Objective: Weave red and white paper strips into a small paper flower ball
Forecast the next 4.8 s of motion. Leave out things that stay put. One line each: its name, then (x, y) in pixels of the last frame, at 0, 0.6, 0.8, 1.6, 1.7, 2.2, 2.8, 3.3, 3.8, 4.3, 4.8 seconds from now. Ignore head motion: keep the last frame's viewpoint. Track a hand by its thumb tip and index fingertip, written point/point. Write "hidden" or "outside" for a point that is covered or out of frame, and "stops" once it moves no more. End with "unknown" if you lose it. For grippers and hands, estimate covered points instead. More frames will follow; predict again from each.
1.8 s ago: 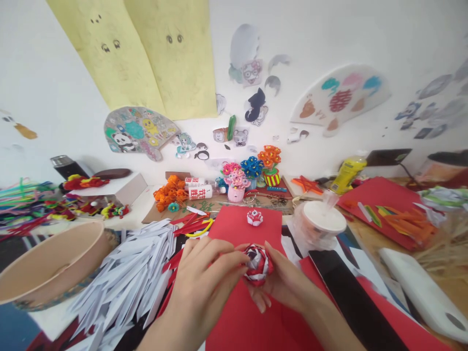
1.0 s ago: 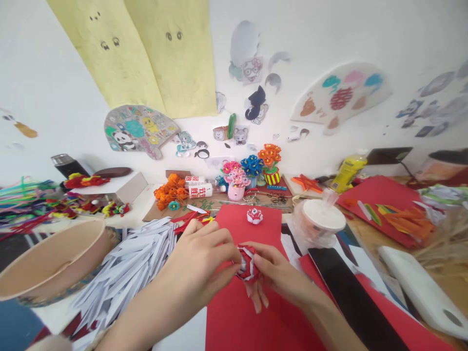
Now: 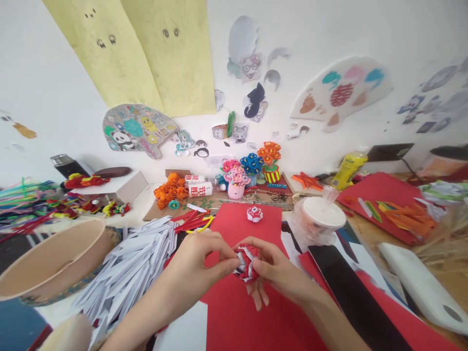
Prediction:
red and white paper flower ball: (246, 262) (246, 262) (246, 263) (249, 258) (250, 259) (249, 264) (251, 260) (248, 256) (247, 252) (249, 253) (245, 251)
left hand: (238, 259)/(238, 272) (237, 260)/(237, 273) (235, 257)/(231, 277) (235, 259)/(236, 276) (235, 258)/(236, 275) (240, 267)/(241, 275) (234, 253)/(235, 264) (247, 270)/(242, 244) (227, 252)/(233, 249) (246, 269)/(243, 238) (251, 265)/(240, 242)
right hand: (250, 262)/(236, 252) (250, 259)/(234, 251) (247, 261)/(237, 253) (239, 276)/(236, 259) (240, 276)/(238, 262) (241, 285)/(240, 274) (250, 278)/(241, 271) (259, 269)/(239, 235) (264, 248)/(238, 238) (266, 256)/(241, 235) (251, 269)/(240, 240)

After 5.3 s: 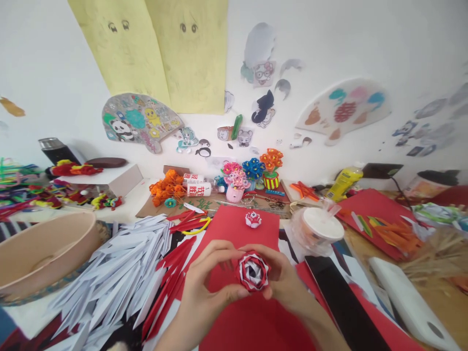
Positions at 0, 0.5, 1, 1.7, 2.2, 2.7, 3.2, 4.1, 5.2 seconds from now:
red and white paper flower ball: (252, 271) (248, 268) (242, 263) (243, 266) (243, 269) (243, 269) (238, 260) (238, 256) (239, 255)
left hand: (251, 294)/(246, 259) (250, 286)/(243, 251) (229, 270)/(241, 250) (230, 271)/(248, 254) (231, 281)/(253, 258) (231, 283)/(252, 260) (234, 275)/(242, 243) (243, 271)/(235, 242) (240, 269)/(236, 241)
right hand: (268, 304)/(242, 252) (260, 303)/(236, 241) (245, 266)/(239, 241) (249, 275)/(236, 245) (251, 277)/(236, 246) (255, 278)/(235, 246) (245, 277)/(237, 240) (244, 267)/(238, 240) (247, 264)/(243, 238)

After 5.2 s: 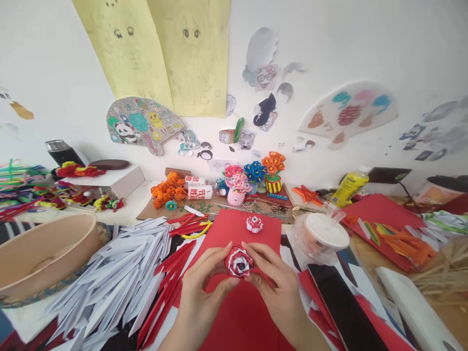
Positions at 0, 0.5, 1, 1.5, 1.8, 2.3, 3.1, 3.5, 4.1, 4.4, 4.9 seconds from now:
red and white paper flower ball: (238, 262) (239, 261) (241, 266) (240, 262) (240, 264) (244, 260) (246, 270) (244, 269) (247, 273) stops
left hand: (239, 277)/(235, 248) (239, 278)/(235, 246) (242, 284)/(239, 251) (242, 279)/(236, 245) (241, 280)/(237, 247) (242, 280)/(235, 249) (250, 295)/(240, 257) (248, 290)/(238, 256) (251, 298)/(240, 259) (251, 308)/(241, 260) (248, 298)/(244, 265)
right hand: (247, 272)/(242, 245) (243, 272)/(241, 244) (241, 277)/(238, 250) (243, 275)/(242, 243) (243, 274)/(239, 247) (249, 267)/(247, 237) (259, 281)/(239, 252) (256, 283)/(239, 247) (256, 305)/(243, 246) (247, 307)/(242, 254) (250, 309)/(245, 261)

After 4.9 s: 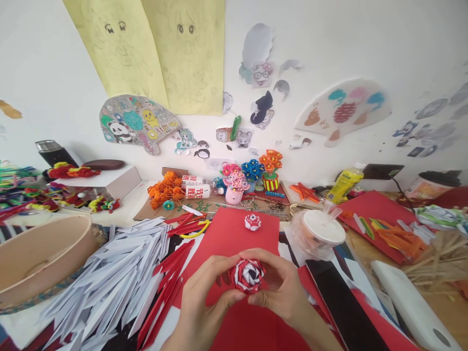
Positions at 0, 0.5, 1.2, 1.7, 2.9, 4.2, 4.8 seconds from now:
red and white paper flower ball: (248, 274) (244, 270) (243, 266) stops
left hand: (247, 296)/(243, 264) (250, 290)/(240, 248) (230, 271)/(237, 253) (232, 273)/(236, 258) (227, 265)/(233, 259) (233, 273)/(241, 259) (232, 272)/(241, 258)
right hand: (249, 307)/(243, 259) (250, 287)/(240, 244) (244, 266)/(235, 248) (241, 274)/(234, 243) (239, 282)/(239, 250) (245, 265)/(237, 249) (246, 269)/(237, 251)

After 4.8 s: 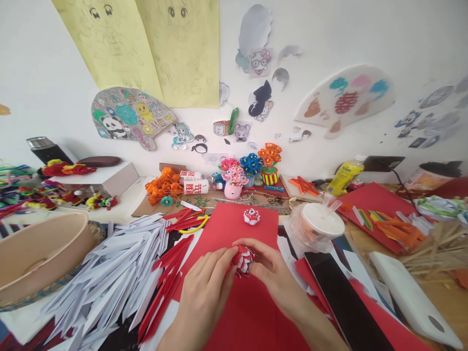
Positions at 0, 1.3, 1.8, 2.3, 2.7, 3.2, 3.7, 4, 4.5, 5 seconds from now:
red and white paper flower ball: (241, 260) (241, 254) (244, 257) (243, 261) (244, 263) (244, 261) (245, 254) (244, 253) (235, 255) (233, 253)
left hand: (230, 266)/(239, 252) (231, 261)/(232, 250) (234, 266)/(235, 250) (230, 263)/(234, 255) (229, 265)/(236, 256) (230, 266)/(238, 256) (232, 266)/(238, 245) (238, 274)/(239, 243) (235, 268)/(230, 245) (231, 263)/(229, 243)
right hand: (244, 263)/(235, 246) (241, 278)/(236, 236) (239, 278)/(237, 235) (236, 284)/(239, 244) (234, 284)/(238, 247) (235, 279)/(239, 248) (236, 268)/(241, 241) (233, 266)/(240, 239) (235, 276)/(234, 240) (238, 262)/(233, 238)

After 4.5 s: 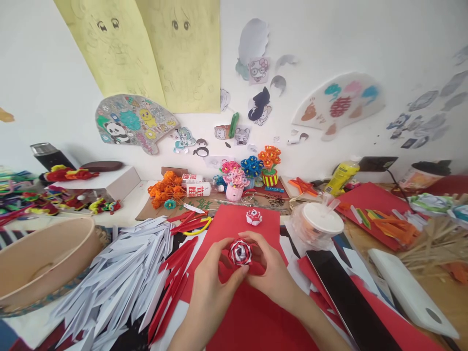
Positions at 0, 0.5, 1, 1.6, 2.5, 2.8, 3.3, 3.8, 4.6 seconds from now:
left hand: (241, 266)/(236, 244) (237, 262)/(235, 242) (239, 264)/(240, 245) (234, 264)/(242, 245) (238, 264)/(237, 242) (239, 262)/(231, 242) stops
right hand: (242, 274)/(239, 239) (244, 260)/(238, 237) (244, 258)/(238, 240) (244, 259)/(237, 242) (245, 263)/(237, 238) (240, 275)/(235, 238) (245, 257)/(240, 228) stops

